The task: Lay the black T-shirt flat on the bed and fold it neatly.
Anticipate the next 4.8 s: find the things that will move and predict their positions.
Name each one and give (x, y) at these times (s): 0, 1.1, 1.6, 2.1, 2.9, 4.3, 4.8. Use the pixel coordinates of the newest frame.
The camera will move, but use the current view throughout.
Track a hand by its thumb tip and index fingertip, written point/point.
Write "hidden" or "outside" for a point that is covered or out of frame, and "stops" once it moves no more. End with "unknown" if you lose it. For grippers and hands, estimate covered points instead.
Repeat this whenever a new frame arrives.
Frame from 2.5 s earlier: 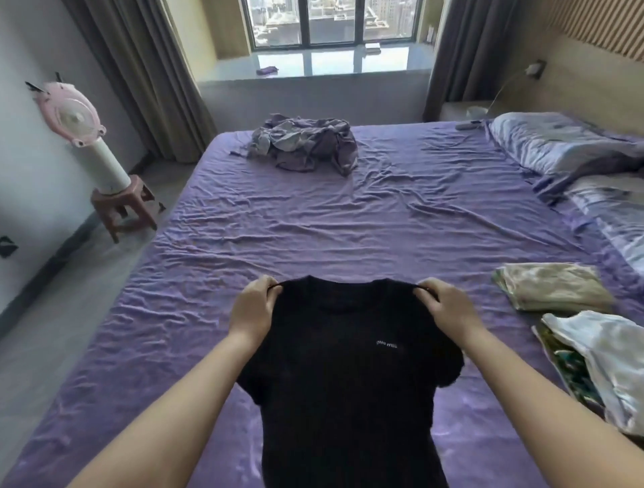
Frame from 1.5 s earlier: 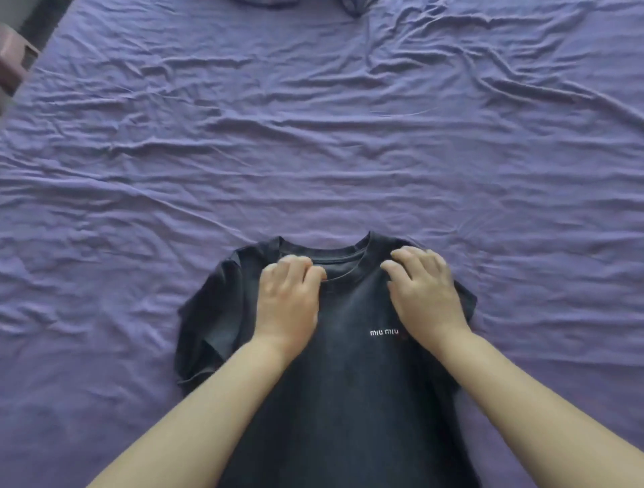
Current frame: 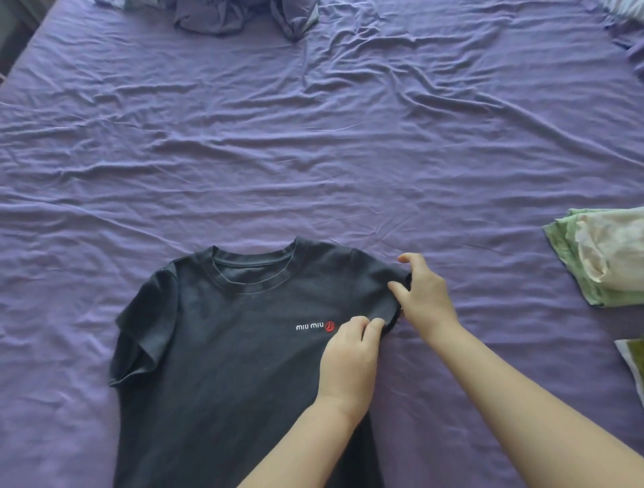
black T-shirt: (252, 387) (238, 404) (232, 399) (224, 391) (216, 389) (253, 440) (254, 453)
left hand: (373, 357)/(378, 327) (213, 355)/(222, 322) (130, 316)/(142, 275) (131, 320)/(135, 316) (108, 292)/(109, 302) outside outside
right hand: (390, 280)/(396, 258) (224, 361)/(233, 316) (155, 359)/(163, 317) (159, 314)/(155, 280) (126, 321)/(146, 280) outside outside

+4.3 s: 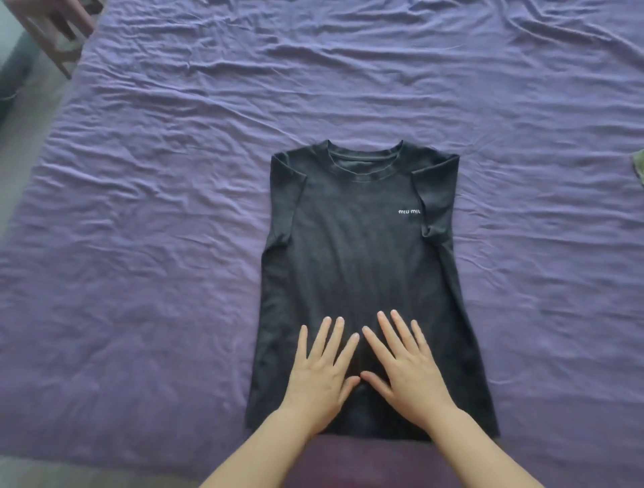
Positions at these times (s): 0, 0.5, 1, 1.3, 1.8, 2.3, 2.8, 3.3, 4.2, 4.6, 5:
black T-shirt: (364, 287) (370, 292) (369, 277) (364, 251) (363, 219) (364, 215) (364, 203) (364, 204) (383, 323) (375, 323) (359, 319)
left hand: (355, 388)/(347, 347) (366, 439)/(359, 410) (333, 320)/(333, 314) (294, 231)/(313, 221) (293, 171)/(294, 178) (297, 189)/(291, 150) (325, 208)/(323, 185) (253, 271)/(274, 255) (394, 409)/(402, 395) (496, 463)/(491, 409) (407, 366)/(406, 343)
right hand: (365, 373)/(370, 334) (390, 448)/(388, 414) (414, 331)/(400, 310) (420, 236)/(415, 230) (432, 178)/(427, 171) (436, 174)/(437, 167) (409, 206)/(412, 179) (444, 267)/(423, 250) (462, 374)/(459, 366) (480, 298)/(500, 272) (435, 272)/(440, 273)

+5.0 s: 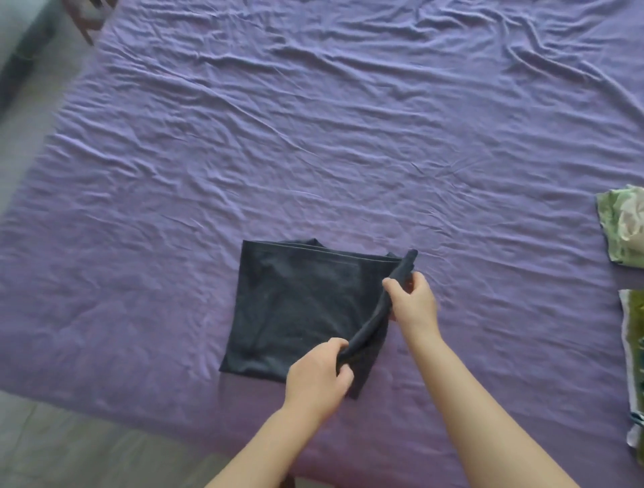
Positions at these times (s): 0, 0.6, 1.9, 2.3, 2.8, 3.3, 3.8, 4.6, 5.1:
black T-shirt: (312, 312) (256, 304) outside hidden hidden outside outside outside outside
folded cream and light green clothes: (624, 226) (624, 226) (624, 226) (624, 226) (624, 226) (624, 226) (624, 226) (637, 239) outside
left hand: (345, 358)/(350, 339) (237, 351)/(240, 341) (457, 368)/(463, 348) outside outside outside outside outside/(606, 206) outside
right hand: (384, 280)/(390, 282) (240, 271)/(259, 254) (585, 399)/(571, 384) outside outside outside outside outside outside

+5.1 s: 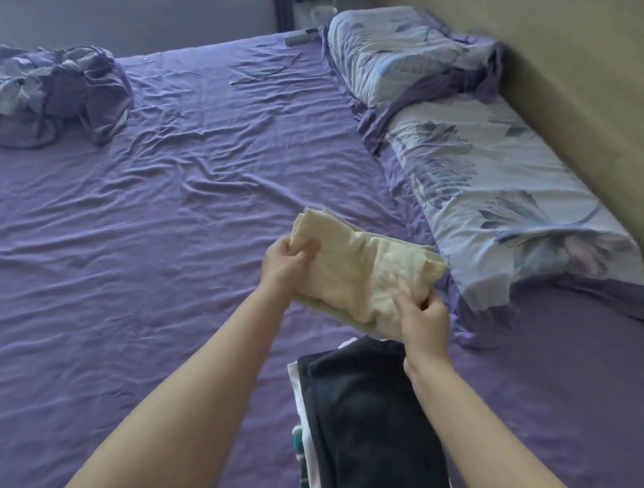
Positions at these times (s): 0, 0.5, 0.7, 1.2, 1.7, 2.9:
black T-shirt: (372, 423) (372, 423) (372, 423) (372, 423) (324, 473) (530, 479)
folded cream and light green clothes: (362, 274) (393, 451) (394, 451) (382, 447) (379, 441) (624, 448)
pile of folded white, teal and olive clothes: (302, 428) (302, 428) (302, 428) (302, 428) outside outside
left hand: (316, 242)/(315, 247) (379, 356)/(375, 341) (390, 398)/(403, 361) (368, 396)/(340, 342) (347, 415)/(327, 401) (633, 444)/(536, 406)
right hand: (391, 289)/(401, 279) outside outside outside/(409, 455) (399, 441)/(421, 403) (642, 452)/outside

